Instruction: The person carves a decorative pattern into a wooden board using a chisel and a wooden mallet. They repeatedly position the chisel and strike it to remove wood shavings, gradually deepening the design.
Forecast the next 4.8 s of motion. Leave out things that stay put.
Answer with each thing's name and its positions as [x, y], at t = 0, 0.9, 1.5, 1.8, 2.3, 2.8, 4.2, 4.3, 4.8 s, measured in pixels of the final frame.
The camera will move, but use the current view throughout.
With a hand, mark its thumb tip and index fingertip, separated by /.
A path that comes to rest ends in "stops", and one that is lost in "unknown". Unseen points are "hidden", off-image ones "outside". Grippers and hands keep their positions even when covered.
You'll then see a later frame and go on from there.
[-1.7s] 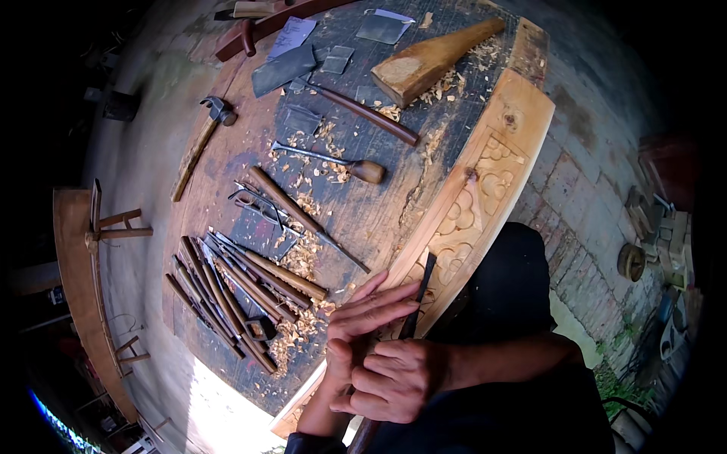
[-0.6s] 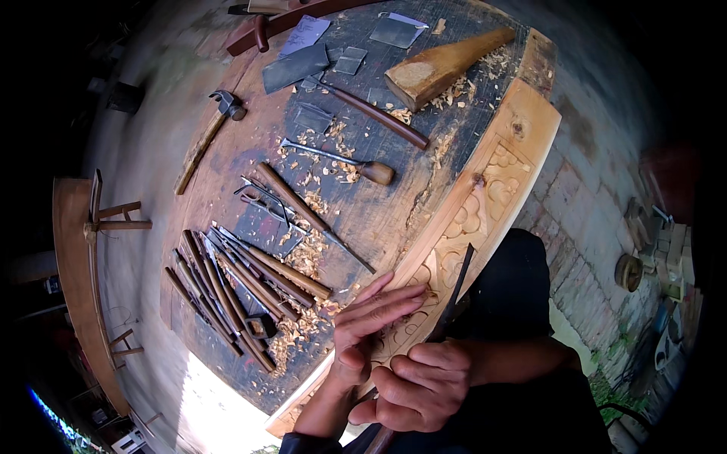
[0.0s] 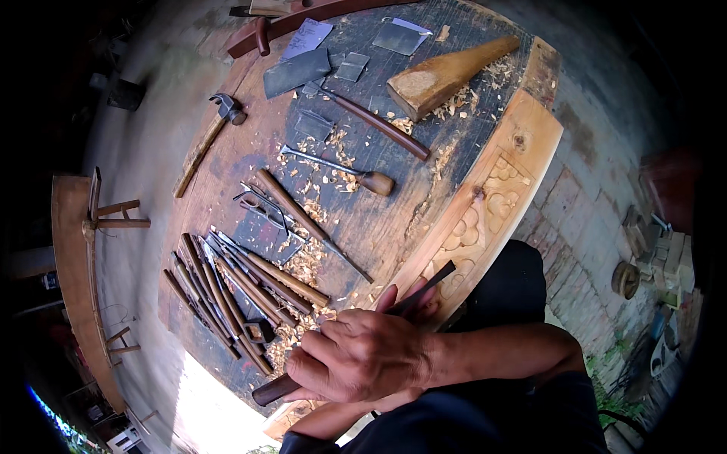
flat chisel with dark wooden handle: [366, 327] [361, 331] [361, 329] [361, 330] [358, 327] [359, 321] [386, 358] [391, 313] [521, 188]
left hand: [374, 331]/[391, 284] [379, 335]/[400, 288] [386, 341]/[402, 287] unknown
right hand: [298, 395]/[318, 363] [300, 399]/[327, 365] [302, 397]/[326, 366] [299, 397]/[324, 365] [297, 392]/[321, 361] [301, 381]/[322, 350] [337, 378]/[332, 354] [350, 319]/[345, 285] [576, 97]/[550, 134]

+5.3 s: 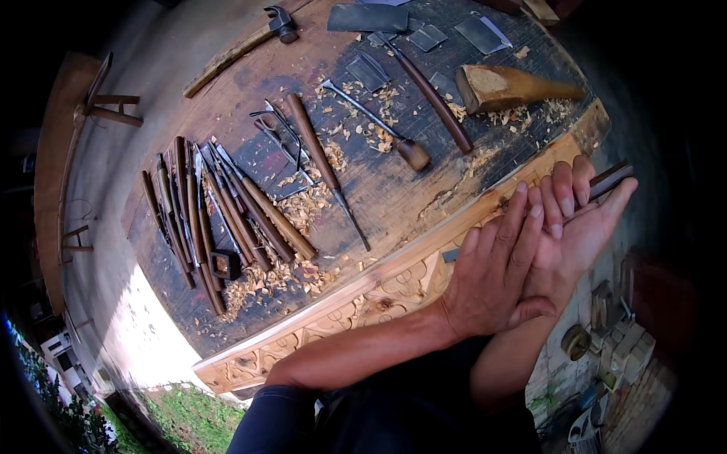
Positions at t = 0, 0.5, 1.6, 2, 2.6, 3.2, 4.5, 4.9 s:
flat chisel with dark wooden handle: [545, 216] [543, 212] [535, 205] [524, 204] [535, 208] [561, 216] [511, 207] [415, 188]
left hand: [555, 314]/[530, 203] [555, 308]/[524, 196] [557, 301]/[515, 186] [554, 294]/[504, 186] [554, 307]/[512, 188] [535, 361]/[559, 344] [398, 321]/[402, 313] [379, 259]/[369, 246]
right hand: [633, 179]/[585, 199] [633, 179]/[582, 196] [620, 159]/[572, 184] [607, 152]/[560, 179] [626, 165]/[574, 189] [646, 210]/[617, 209] [581, 149]/[528, 178] [445, 106]/[415, 158]

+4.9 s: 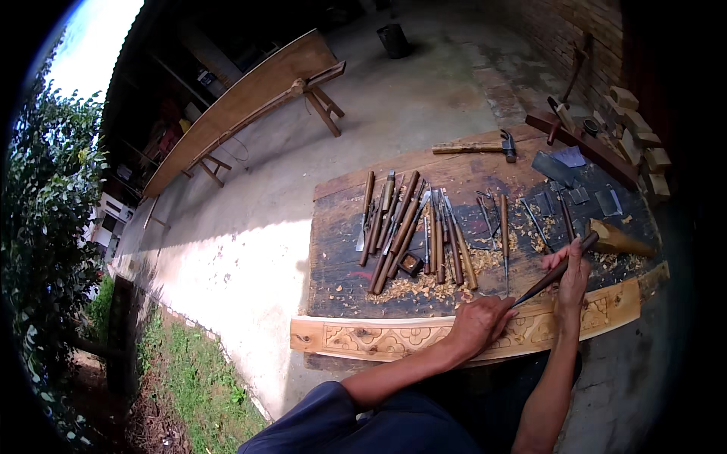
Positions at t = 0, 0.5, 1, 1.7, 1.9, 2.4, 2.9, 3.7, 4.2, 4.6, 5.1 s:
flat chisel with dark wooden handle: [553, 275] [478, 274] [471, 265] [513, 233] [515, 228] [508, 222] stops
narrow chisel with brown wooden handle: [505, 244] [518, 241] [518, 242] [566, 230] [542, 237] [526, 243] [428, 195] [378, 238] [443, 287] [583, 398] [599, 359]
wooden mallet: [618, 241] [618, 241] [618, 241] [618, 241] [618, 241] [618, 241] [618, 241] [617, 245] [624, 237] [637, 383] [602, 418]
left hand: [513, 311]/[512, 301] [481, 302]/[472, 317] [472, 296]/[474, 308] [518, 256]/[507, 267] [516, 252]/[503, 260] [515, 244]/[504, 250] [447, 201]/[446, 207] [394, 243]/[390, 241] [468, 278]/[464, 271] [573, 407]/[599, 390] [593, 374]/[614, 356]
right hand: [582, 237]/[558, 262] [527, 263]/[539, 267] [518, 262]/[520, 269] [558, 256]/[560, 260] [538, 262]/[541, 266] [523, 266]/[525, 271] [591, 252]/[593, 245] [633, 266]/[631, 236] [632, 258]/[637, 233] [627, 392]/[638, 371] [603, 415]/[609, 406]

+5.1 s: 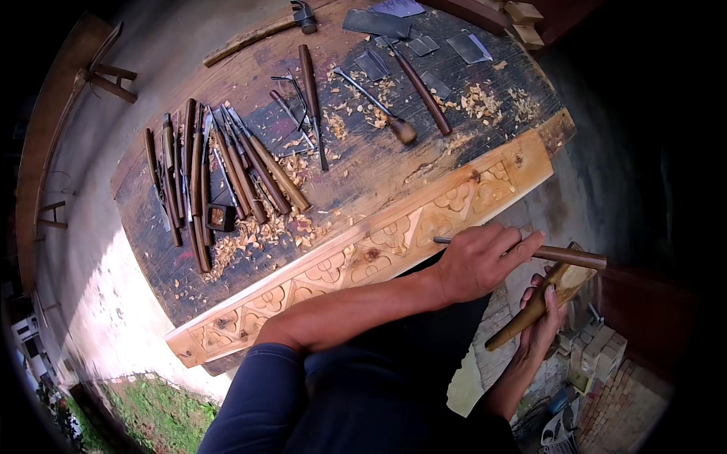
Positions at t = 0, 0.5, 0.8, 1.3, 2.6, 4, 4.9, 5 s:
narrow chisel with brown wooden handle: [523, 249] [520, 248] [520, 247] [519, 232] [518, 233] [506, 284] stops
wooden mallet: [550, 292] [553, 292] [552, 292] [573, 292] [645, 237] [603, 308] stops
left hand: [517, 256]/[541, 233] [524, 259]/[539, 230] [523, 258]/[536, 229] [523, 243]/[526, 215] [522, 244]/[523, 220] [510, 304]/[520, 273] [513, 302]/[514, 272] [513, 302]/[514, 274]
right hand: [548, 286]/[549, 269] [550, 289]/[552, 267] [546, 289]/[550, 267] [556, 289]/[570, 274] [625, 258]/[659, 241] [589, 298]/[601, 296] stops

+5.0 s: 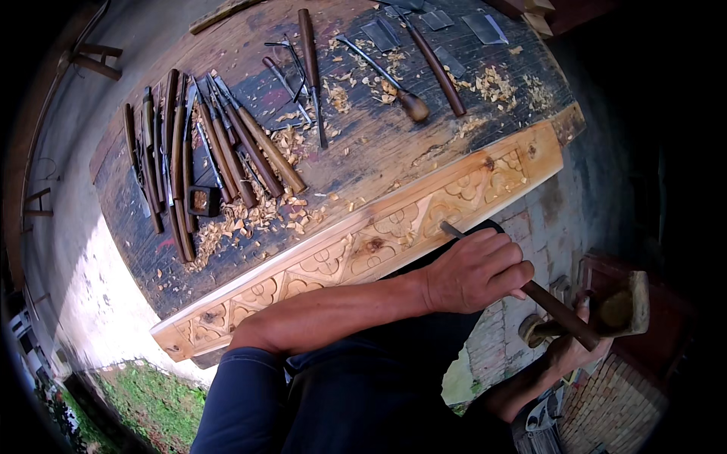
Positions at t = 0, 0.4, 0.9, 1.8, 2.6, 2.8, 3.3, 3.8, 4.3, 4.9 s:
narrow chisel with brown wooden handle: [520, 281] [525, 277] [520, 283] [523, 279] [525, 271] [512, 308] [284, 220] [200, 234] [151, 246] [367, 292]
wooden mallet: [602, 311] [603, 311] [602, 309] [623, 365] [613, 318] [591, 316] [502, 290] [500, 285] [497, 284] [494, 289]
left hand: [522, 301]/[527, 273] [527, 296]/[531, 265] [520, 304]/[526, 276] [527, 301]/[528, 269] [524, 288]/[524, 258] [511, 322]/[522, 299] [304, 252]/[303, 226] [238, 246]/[235, 241] [174, 221]/[169, 214] [401, 261]/[401, 257]
right hand: [587, 301]/[599, 294] [584, 299]/[601, 292] [583, 300]/[603, 292] [614, 338]/[640, 332] [596, 312]/[619, 313] [572, 304]/[594, 293] [499, 284]/[495, 257] [498, 282]/[495, 255] [495, 279]/[492, 252] [491, 286]/[487, 260]

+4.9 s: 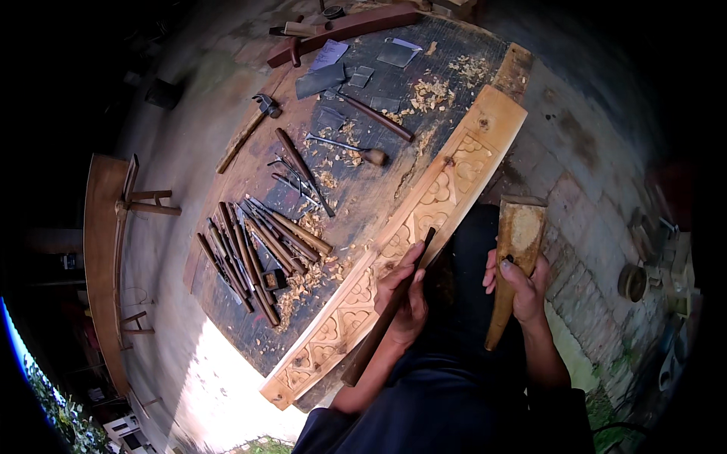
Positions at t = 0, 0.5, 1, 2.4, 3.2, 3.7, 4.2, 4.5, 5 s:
narrow chisel with brown wooden handle: [394, 304] [389, 294] [390, 295] hidden [414, 298] [430, 303] [449, 302] [469, 294] [490, 274]
wooden mallet: [513, 261] [514, 260] [513, 260] [479, 286] [522, 244] [510, 260] [542, 320] [564, 392] [576, 347]
left hand: [416, 272]/[407, 269] [415, 267]/[407, 263] [416, 265]/[409, 261] [428, 244]/[435, 227] [432, 260]/[420, 259] [444, 262]/[431, 262] [453, 260]/[441, 261] [459, 257]/[448, 256] [464, 250]/[454, 249]
right hand: [505, 260]/[498, 239] [502, 262]/[497, 252] [500, 260]/[497, 249] [456, 267]/[405, 241] [503, 252]/[510, 235] [494, 266]/[501, 249] [528, 303]/[556, 273] [551, 379]/[590, 362] [579, 352]/[631, 308]

